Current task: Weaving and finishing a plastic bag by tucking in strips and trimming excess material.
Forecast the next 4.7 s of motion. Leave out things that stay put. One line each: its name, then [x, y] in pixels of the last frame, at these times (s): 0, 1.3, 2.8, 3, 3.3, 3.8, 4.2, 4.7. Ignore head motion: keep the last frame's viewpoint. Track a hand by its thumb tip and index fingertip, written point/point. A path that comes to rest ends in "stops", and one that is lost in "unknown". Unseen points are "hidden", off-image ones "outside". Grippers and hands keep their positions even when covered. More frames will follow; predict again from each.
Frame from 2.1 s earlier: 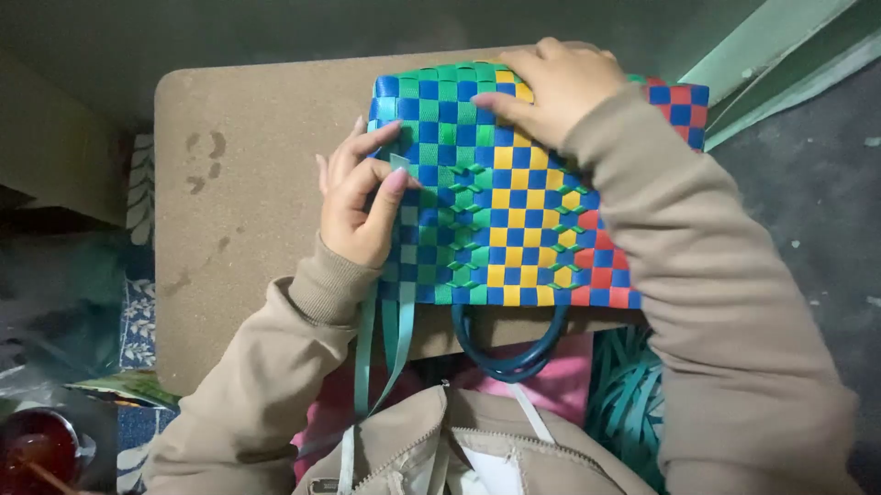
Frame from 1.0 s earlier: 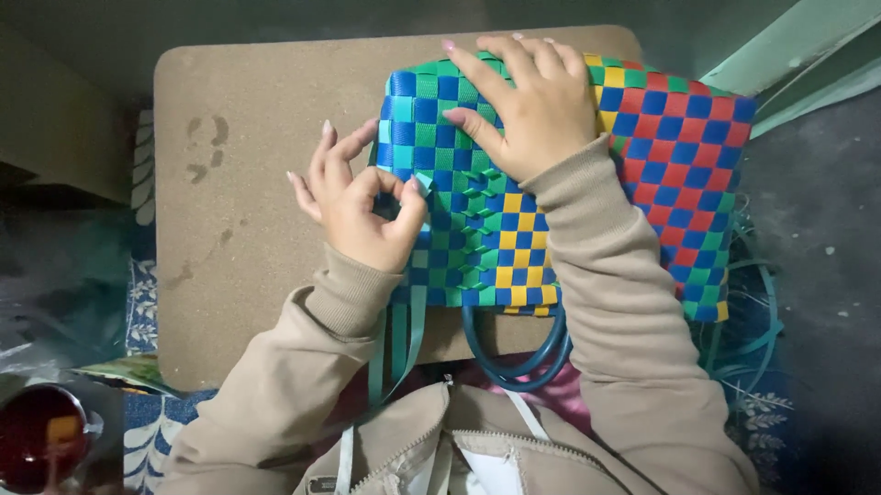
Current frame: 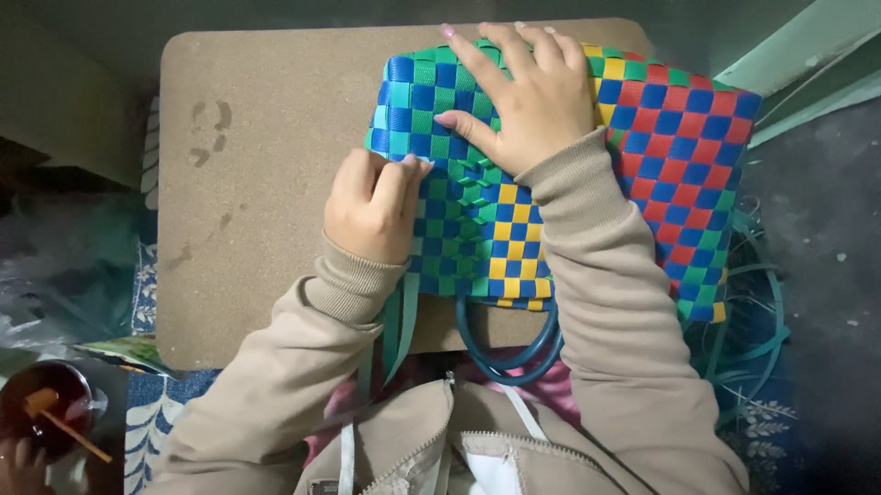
left hand: [420, 159]/[403, 172] [424, 172]/[410, 180] [443, 182]/[405, 199] [443, 166]/[403, 184] [432, 181]/[401, 176] [438, 169]/[406, 181] [438, 161]/[406, 180] [420, 134]/[422, 124]

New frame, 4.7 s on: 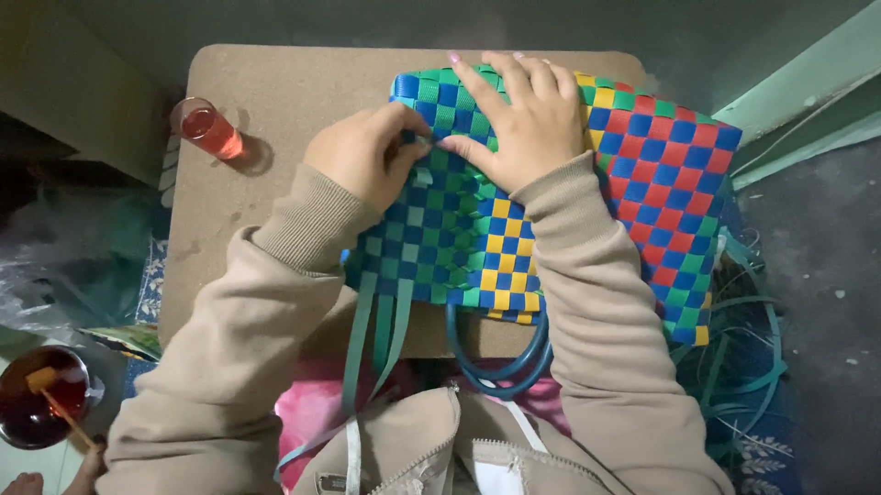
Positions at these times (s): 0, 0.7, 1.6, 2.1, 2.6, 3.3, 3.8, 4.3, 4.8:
left hand: [421, 142]/[423, 134] [440, 186]/[390, 85] [431, 153]/[390, 84] [439, 177]/[386, 86] [432, 174]/[382, 77] [424, 180]/[382, 85] [416, 177]/[380, 93] [321, 148]/[260, 100] [225, 132]/[194, 118]
right hand: [441, 137]/[457, 55] [439, 138]/[456, 57] [433, 143]/[414, 94] [419, 139]/[413, 133] [405, 144]/[414, 144] [406, 139]/[426, 134] [392, 123]/[425, 134] [405, 130]/[431, 139] [411, 134]/[434, 146]

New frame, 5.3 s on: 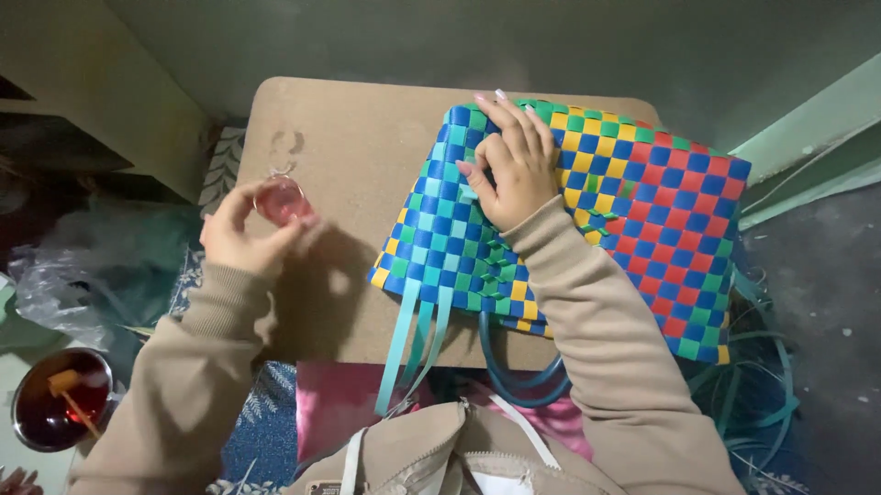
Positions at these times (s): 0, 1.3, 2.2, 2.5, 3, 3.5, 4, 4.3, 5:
small clear shot glass: [284, 203] outside outside outside outside outside [422, 360] [245, 146] [273, 152]
light blue plastic strip: [445, 296] [442, 299] [443, 295] [432, 257] [431, 254] [435, 249] [417, 383] [447, 296] [453, 295]
left hand: [307, 218]/[283, 191] outside outside outside outside unknown
right hand: [463, 158]/[480, 170] [464, 161]/[481, 174] [467, 162]/[482, 174] [464, 161]/[481, 173] [466, 158]/[483, 171] [467, 156]/[484, 168] [469, 158]/[491, 173] [465, 160]/[492, 174] [486, 150]/[488, 152]

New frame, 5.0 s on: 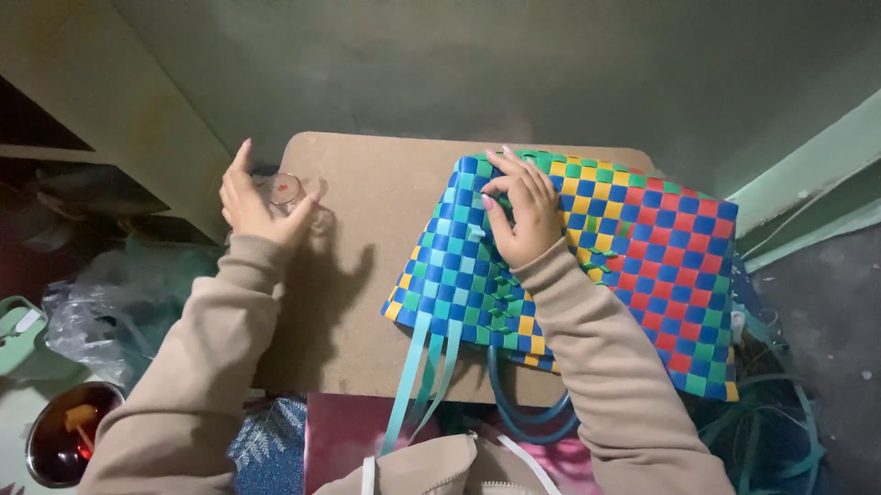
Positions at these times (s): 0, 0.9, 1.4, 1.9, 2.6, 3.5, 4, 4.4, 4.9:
left hand: [321, 196]/[245, 142] [472, 219]/[467, 202] [476, 204]/[468, 204] [474, 193]/[466, 198] [484, 206]/[470, 197] [484, 193]/[468, 189] [482, 211]/[474, 198] [491, 199]/[477, 196] [483, 188]/[469, 191]
right hand: [484, 197]/[486, 199] [484, 215]/[488, 202] [486, 213]/[483, 171] [488, 206]/[484, 167] [459, 237]/[482, 166] [459, 232]/[485, 168] [459, 228]/[500, 156] [455, 235]/[495, 152] [454, 240]/[495, 155]

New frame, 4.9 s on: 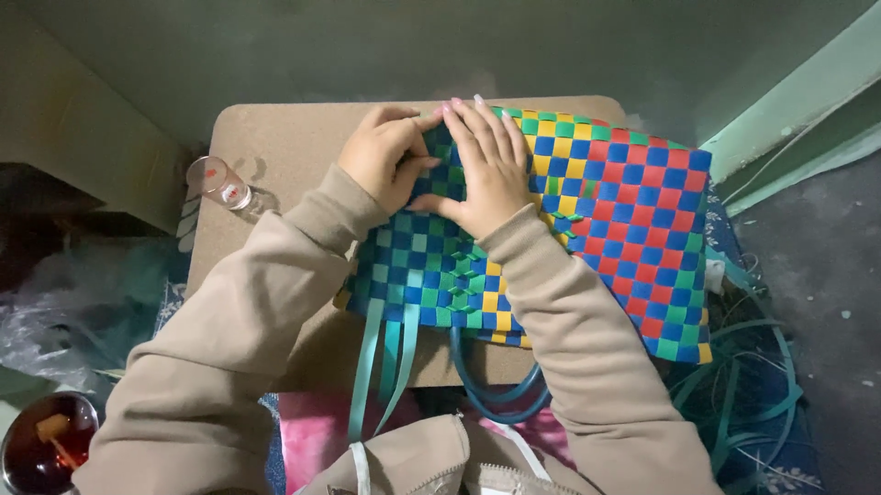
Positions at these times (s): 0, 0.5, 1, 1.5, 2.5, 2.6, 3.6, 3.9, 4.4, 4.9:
light blue plastic strip: [412, 312] [411, 312] [412, 310] [413, 309] [417, 276] stops
left hand: [433, 151]/[416, 157] [435, 170]/[422, 164] [436, 151]/[419, 156] [440, 159]/[422, 166] [454, 100]/[426, 126] [448, 103]/[431, 130] [433, 150]/[422, 155] [429, 125]/[428, 136] [448, 164]/[417, 141] [433, 169]/[397, 154]
right hand: [408, 213]/[442, 113] [419, 184]/[441, 110] [410, 197]/[443, 110] [443, 158]/[440, 107] [452, 186]/[439, 111] [465, 189]/[441, 110] [451, 161]/[431, 121] [450, 164]/[437, 141] [457, 169]/[437, 117] [447, 162]/[436, 117]

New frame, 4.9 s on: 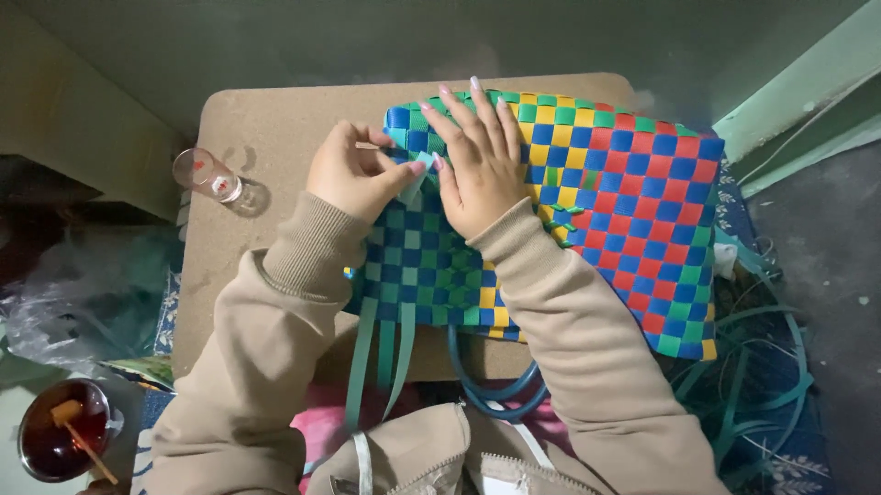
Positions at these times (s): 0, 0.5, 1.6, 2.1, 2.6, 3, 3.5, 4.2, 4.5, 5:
light blue plastic strip: [409, 276] [408, 278] [405, 314] [404, 311] [405, 311] [402, 341] [406, 317] [404, 308] stops
left hand: [422, 163]/[384, 147] [409, 155]/[366, 136] [410, 145]/[390, 157] [434, 166]/[395, 158] [416, 155]/[401, 152] [414, 150]/[404, 161] [426, 167]/[402, 165] [439, 172]/[402, 189] [435, 168]/[408, 179] [439, 170]/[419, 158]
right hand: [439, 155]/[424, 107] [437, 157]/[425, 108] [434, 164]/[421, 110] [439, 162]/[428, 109] [447, 154]/[426, 105] [448, 152]/[417, 107] [448, 154]/[418, 112] [457, 155]/[418, 117] stops

